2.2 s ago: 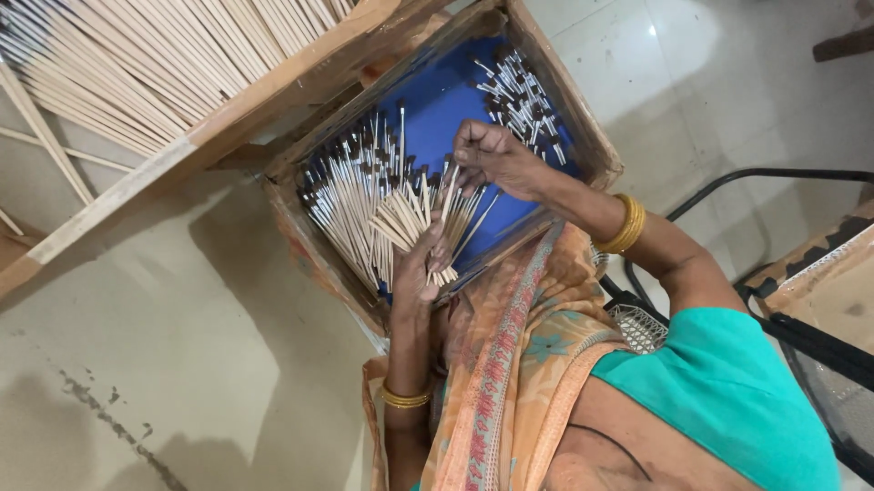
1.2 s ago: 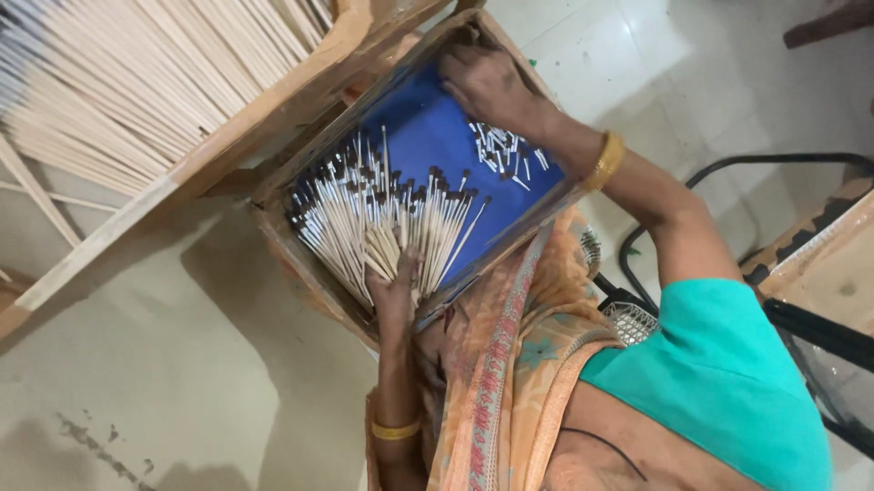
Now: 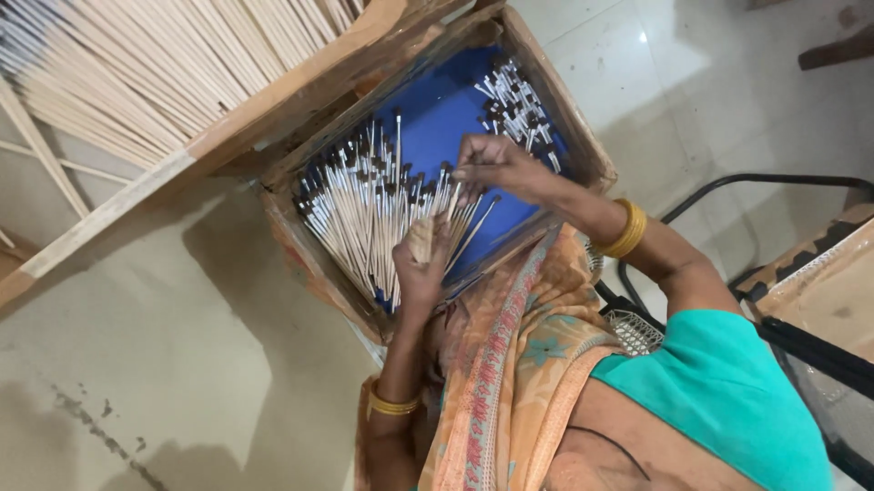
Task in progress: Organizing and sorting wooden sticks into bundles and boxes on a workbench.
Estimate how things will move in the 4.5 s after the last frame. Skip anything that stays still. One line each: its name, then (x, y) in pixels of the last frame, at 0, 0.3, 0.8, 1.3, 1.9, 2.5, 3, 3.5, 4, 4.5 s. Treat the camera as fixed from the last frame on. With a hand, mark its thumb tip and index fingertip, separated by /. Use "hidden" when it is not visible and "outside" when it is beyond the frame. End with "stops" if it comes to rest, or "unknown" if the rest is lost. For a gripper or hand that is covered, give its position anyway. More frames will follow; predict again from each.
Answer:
bundle of wooden sticks: (422, 240) (418, 250) (402, 232) (436, 237) (404, 231) (415, 231) (394, 250) (407, 231) (428, 239) (401, 236)
left hand: (443, 230)/(433, 217) (426, 252)/(417, 236) (427, 230)/(432, 216) (437, 241)/(437, 229) (423, 242)/(417, 231) (439, 230)/(435, 213) (411, 254)/(398, 242) (431, 224)/(440, 210) (418, 245)/(415, 225) (429, 232)/(431, 220)
right hand: (461, 172)/(462, 174) (482, 118)/(490, 110) (452, 147)/(449, 148) (453, 172)/(458, 178) (466, 89)/(465, 78) (450, 165)/(450, 166) (459, 91)/(463, 81) (451, 154)/(447, 156) (464, 159)/(455, 156) (448, 159)/(445, 154)

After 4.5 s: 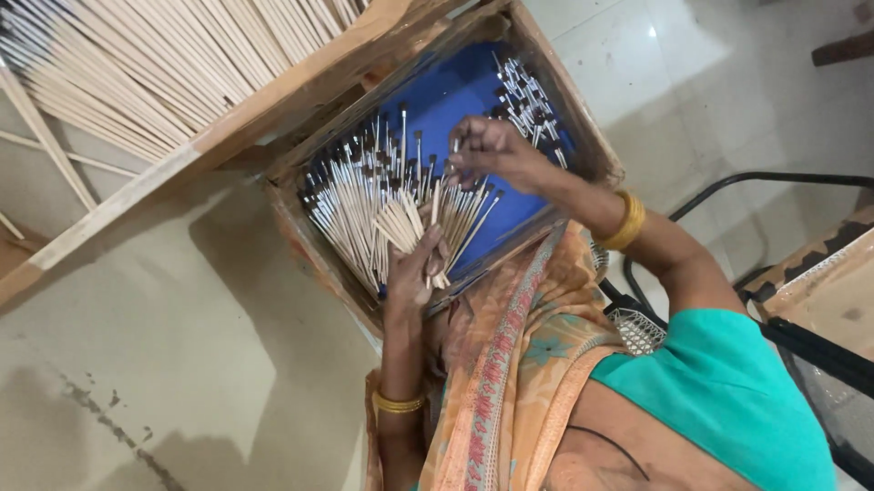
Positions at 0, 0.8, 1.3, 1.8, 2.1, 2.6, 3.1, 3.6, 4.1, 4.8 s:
bundle of wooden sticks: (408, 232) (444, 233) (459, 214) (413, 226) (414, 232) (441, 237) (398, 240) (409, 240) (411, 237) (404, 238)
brush head with metal ferrule: hidden hidden hidden (459, 155) (460, 173) (456, 183) hidden hidden hidden hidden
brush head with metal ferrule: hidden hidden hidden hidden hidden hidden (452, 155) (449, 176) (459, 181) hidden
left hand: (436, 228)/(439, 215) (431, 240)/(431, 211) (456, 232)/(453, 208) (440, 223)/(440, 201) (437, 228)/(446, 215) (439, 230)/(442, 217) (419, 243)/(424, 228) (439, 234)/(444, 221) (441, 235)/(445, 223) (419, 239)/(400, 218)
right hand: (457, 154)/(453, 149) (479, 179)/(480, 177) (531, 131)/(521, 117) (469, 140)/(466, 144) (467, 151)/(465, 155) (457, 170)/(459, 172) (451, 160)/(451, 152) (454, 160)/(449, 162) (461, 168)/(460, 169) (515, 151)/(513, 136)

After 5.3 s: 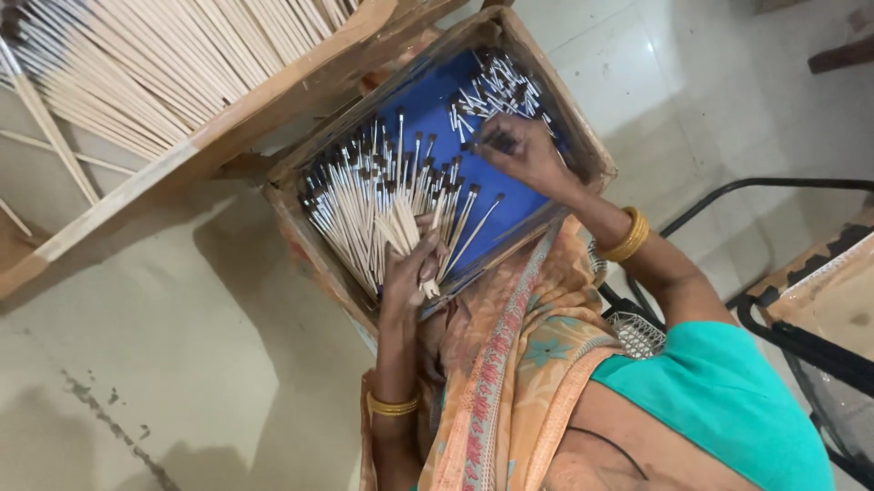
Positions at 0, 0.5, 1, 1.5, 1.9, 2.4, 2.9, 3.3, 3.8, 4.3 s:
bundle of wooden sticks: (406, 237) (422, 233) (397, 246) (413, 234) (414, 245) (403, 239) (447, 244) (403, 249) (404, 233) (419, 239)
left hand: (434, 233)/(435, 217) (450, 229)/(449, 214) (414, 256)/(401, 245) (443, 235)/(448, 220) (421, 249)/(418, 235) (428, 244)/(431, 229) (440, 238)/(437, 219) (418, 255)/(420, 247) (433, 234)/(442, 220) (445, 236)/(449, 225)
right hand: (480, 149)/(484, 138) (468, 173)/(469, 175) (496, 150)/(487, 136) (467, 166)/(465, 167) (482, 175)/(478, 170) (454, 166)/(450, 164) (452, 180)/(455, 181) (468, 141)/(472, 126) (454, 155)/(452, 157) (461, 180)/(461, 183)

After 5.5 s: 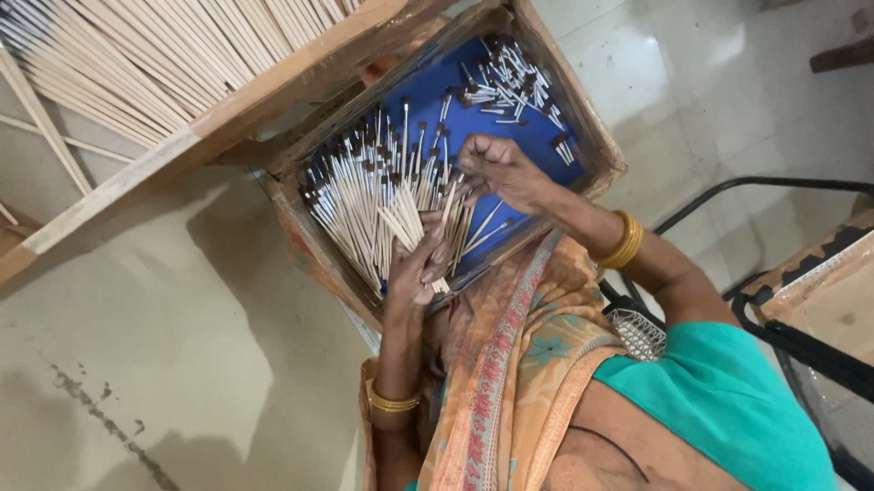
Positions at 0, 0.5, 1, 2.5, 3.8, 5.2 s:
bundle of wooden sticks: (410, 232) (455, 238) (390, 248) (409, 237) (382, 219) (404, 211)
left hand: (438, 229)/(444, 214) (444, 236)/(443, 219) (407, 246)/(411, 236) (421, 236)/(405, 218) (408, 220)/(408, 207) (431, 213)/(427, 198)
right hand: (463, 163)/(461, 168) (456, 178)/(458, 183) (454, 109)/(451, 98) (442, 118)/(437, 110) (276, 57)/(219, 32) (486, 86)/(472, 83)

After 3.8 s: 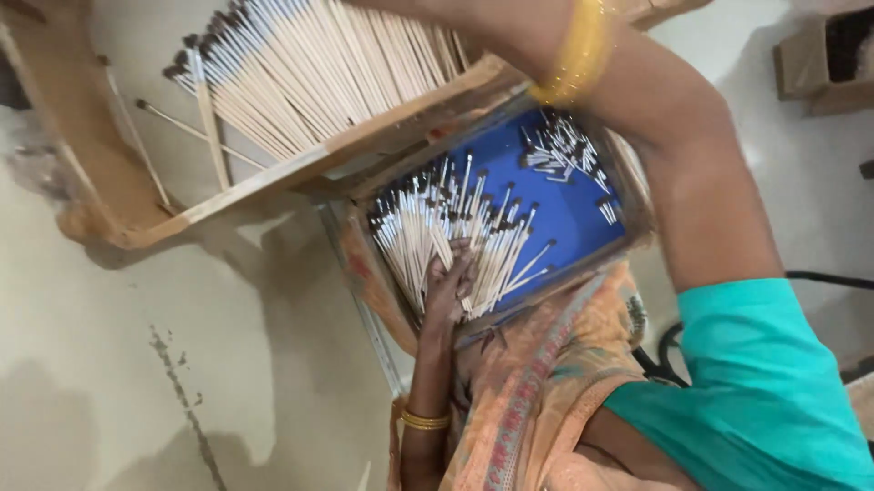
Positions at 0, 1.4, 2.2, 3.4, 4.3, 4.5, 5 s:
bundle of wooden sticks: (444, 251) (464, 247) (476, 246) (477, 245) (478, 242) (479, 241) (503, 259)
brush head with metal ferrule: hidden hidden hidden hidden (525, 195) (526, 202) (513, 222)
left hand: (466, 254)/(468, 244) (488, 251)/(485, 238) (502, 250)/(508, 237) (498, 251)/(504, 241) (495, 249)/(504, 234) (500, 247)/(509, 233) (493, 261)/(495, 239)
right hand: (427, 99)/(398, 79) (548, 152)/(536, 149) (532, 195)/(528, 198) (520, 209)/(518, 210) (532, 180)/(528, 182) (533, 188)/(530, 192) (517, 204)/(521, 212)

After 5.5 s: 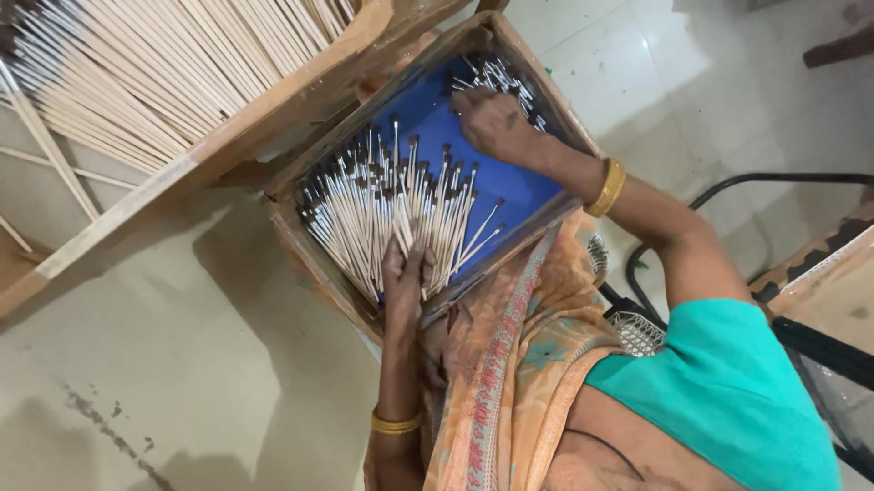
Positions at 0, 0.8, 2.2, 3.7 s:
bundle of wooden sticks: (403, 235) (427, 227) hidden hidden
single wooden stick: hidden hidden (494, 167) (434, 222)
left hand: (419, 240)/(419, 222) (449, 225)/(453, 215) (408, 243)/(412, 231) (426, 239)/(436, 223)
right hand: (474, 114)/(470, 102) (456, 174)/(460, 173) (469, 114)/(463, 97) (443, 161)/(441, 163)

